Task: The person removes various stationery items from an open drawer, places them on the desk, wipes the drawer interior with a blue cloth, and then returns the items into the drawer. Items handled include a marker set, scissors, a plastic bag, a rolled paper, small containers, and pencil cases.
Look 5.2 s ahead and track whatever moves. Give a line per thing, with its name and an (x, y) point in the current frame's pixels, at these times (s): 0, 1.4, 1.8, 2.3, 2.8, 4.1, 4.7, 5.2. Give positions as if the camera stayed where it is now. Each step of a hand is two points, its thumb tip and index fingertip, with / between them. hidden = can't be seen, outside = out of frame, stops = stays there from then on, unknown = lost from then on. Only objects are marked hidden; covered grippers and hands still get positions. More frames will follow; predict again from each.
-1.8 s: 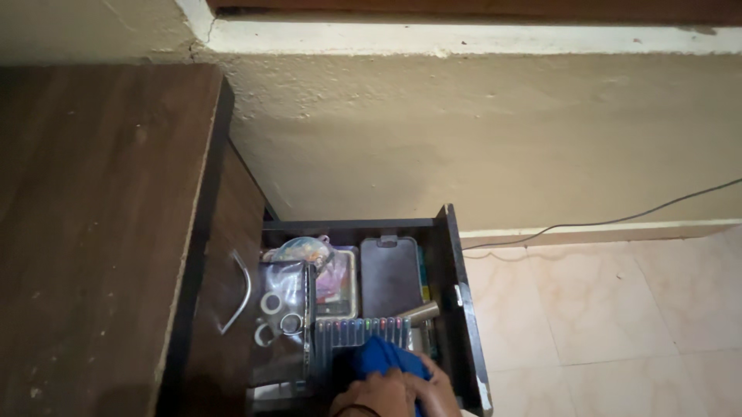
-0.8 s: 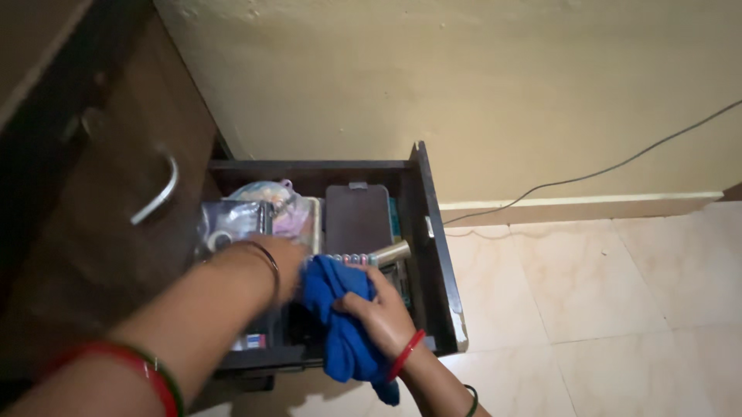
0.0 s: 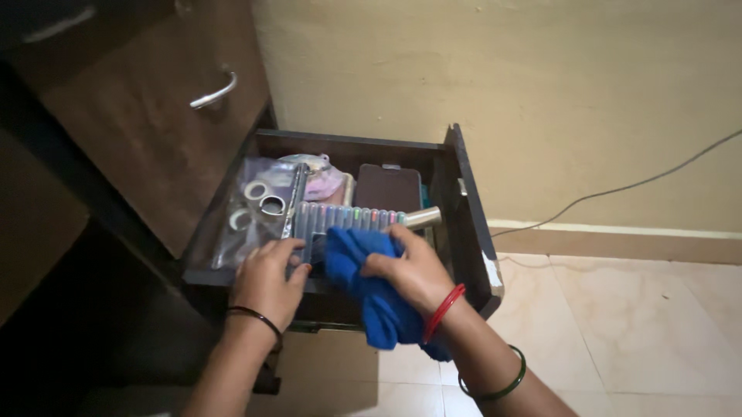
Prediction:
blue cloth: (373, 287) (484, 132) (487, 144) (495, 147) (522, 209) (515, 280) (508, 316) (508, 316)
marker set in clear case: (330, 226) (347, 242) stops
left hand: (307, 266)/(302, 243) (345, 226)/(342, 203) (343, 219)/(341, 207) (373, 192)/(372, 179) (453, 197)/(455, 190) (525, 241)/(523, 225) (478, 186)/(478, 174) (342, 218)/(341, 197)
right hand: (366, 262)/(371, 241) (513, 118)/(518, 102) (505, 129)/(514, 115) (506, 134)/(514, 120) (514, 191)/(530, 186) (533, 233)/(532, 224) (497, 176)/(493, 173) (370, 222)/(376, 205)

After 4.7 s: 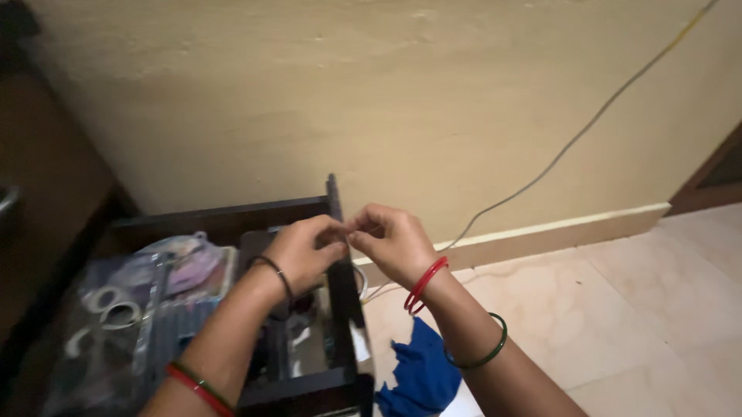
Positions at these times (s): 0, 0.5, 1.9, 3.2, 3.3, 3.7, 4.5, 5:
marker set in clear case: (191, 336) (214, 339) (59, 216) hidden hidden outside stops
clear zip pouch with tape rolls: (110, 330) (110, 330) (110, 330) (110, 330) (110, 330) (137, 300) (182, 267) (217, 297)
left hand: (342, 247)/(343, 232) (195, 318)/(192, 292) outside unknown
right hand: (353, 238)/(351, 233) (220, 322)/(230, 295) (132, 232)/(134, 184) unknown

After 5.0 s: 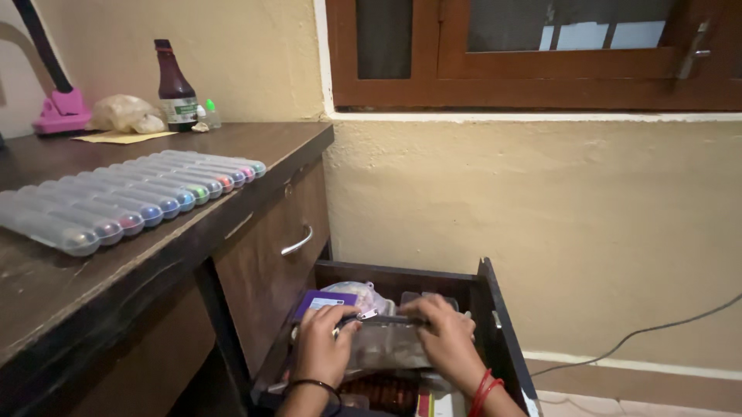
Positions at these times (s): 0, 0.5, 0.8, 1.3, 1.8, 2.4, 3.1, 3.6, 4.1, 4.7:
clear zip pouch with tape rolls: (385, 345) (386, 360) (406, 355) (433, 369) (447, 350) (415, 344) (394, 339) (401, 357) (398, 380) (397, 376)
left hand: (357, 323)/(356, 308) (371, 353)/(368, 331) (387, 344)/(390, 328) (405, 339)/(419, 320) (440, 318)/(446, 313) (409, 309)/(405, 298) (379, 315)/(384, 300) (383, 320)/(384, 307) (378, 352)/(383, 335) (380, 337)/(378, 328)
right hand: (418, 326)/(405, 308) (392, 337)/(398, 333) (403, 324)/(405, 319) (426, 331)/(429, 324) (462, 331)/(463, 328) (429, 302)/(427, 305) (410, 302)/(412, 307) (404, 307)/(404, 316) (402, 330)/(411, 331) (396, 325)/(398, 325)

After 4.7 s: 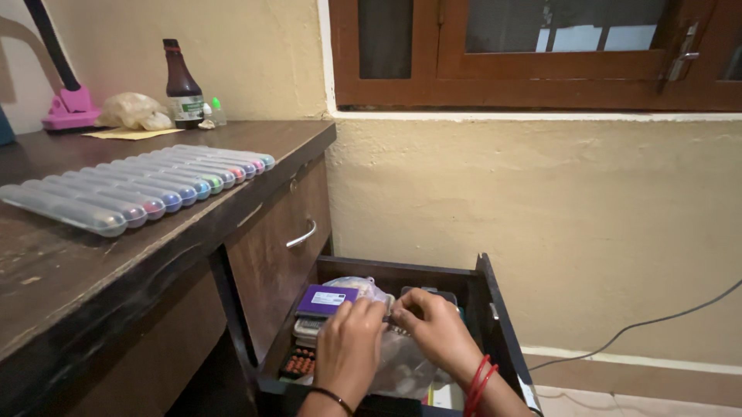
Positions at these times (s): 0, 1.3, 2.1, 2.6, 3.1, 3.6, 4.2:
clear zip pouch with tape rolls: (398, 359) (387, 363) (382, 361) (378, 350) (380, 350) (383, 348) (387, 350)
left hand: (381, 322)/(379, 314) (378, 325)/(375, 316) (373, 334)/(369, 322) (365, 331)/(363, 317) (369, 338)/(366, 320) (365, 329)/(369, 324) (369, 333)/(372, 321)
right hand: (397, 312)/(398, 312) (395, 325)/(392, 313) (387, 324)/(402, 325) (379, 332)/(392, 331) (384, 325)/(393, 320) (388, 312)/(402, 312) (394, 314)/(407, 317)

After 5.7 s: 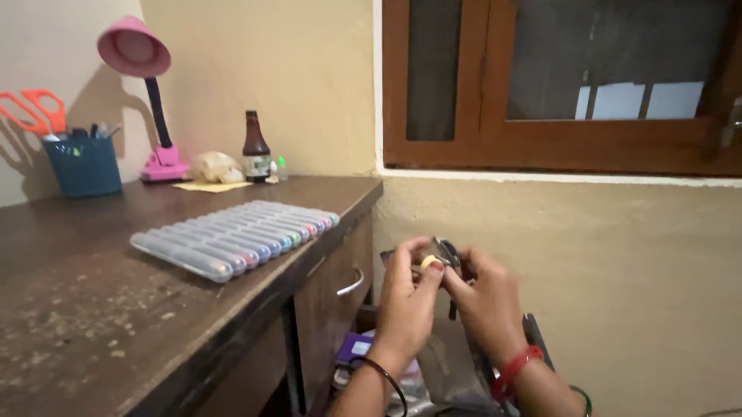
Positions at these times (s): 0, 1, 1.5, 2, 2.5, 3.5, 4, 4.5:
clear zip pouch with tape rolls: (443, 313) (324, 167) (320, 185) (321, 182) (300, 181) stops
rolled brown paper: hidden hidden hidden hidden (434, 386) (478, 313) (490, 184) (375, 155)
left hand: (432, 264)/(426, 250) (309, 167)/(309, 167) (292, 176)/(282, 173) (301, 167)/(291, 157) (403, 376)/(408, 364) (428, 335)/(436, 314) (412, 236)/(412, 207) (367, 204)/(356, 188)
right hand: (439, 268)/(444, 266) (332, 158)/(343, 153) (333, 186)/(326, 177) (340, 192)/(337, 180) (422, 368)/(417, 356) (563, 303)/(556, 291) (563, 219)/(562, 210) (425, 167)/(450, 160)

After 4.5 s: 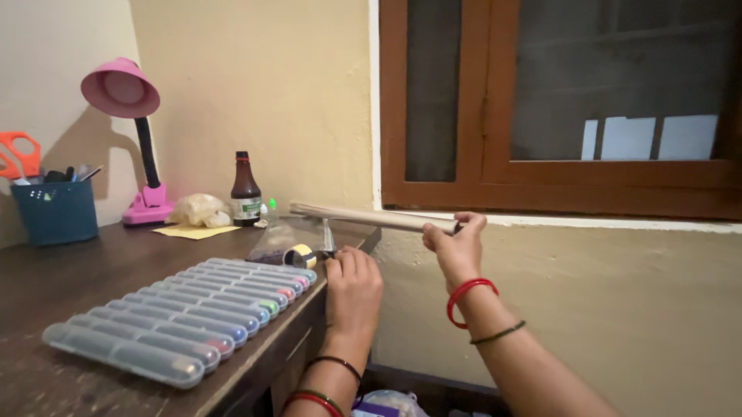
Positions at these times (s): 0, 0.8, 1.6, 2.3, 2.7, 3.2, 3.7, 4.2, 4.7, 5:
rolled brown paper: (373, 218) (338, 224) stops
flat purple and white box: hidden hidden outside outside (428, 317) (325, 245) (243, 271) stops
left hand: (364, 269)/(353, 250) (365, 268)/(349, 242) outside/(380, 415) outside (390, 416)/(385, 412) (340, 301)/(325, 266) (324, 288)/(322, 273) outside/(388, 415) outside/(374, 415) outside/(367, 416)
right hand: (429, 226)/(456, 218) (397, 228)/(413, 223) (407, 401)/(404, 414) outside (450, 348)/(448, 352) (375, 269)/(380, 255) (361, 300)/(355, 274) (421, 405)/(416, 409) (409, 408)/(421, 409) (405, 406)/(399, 416)

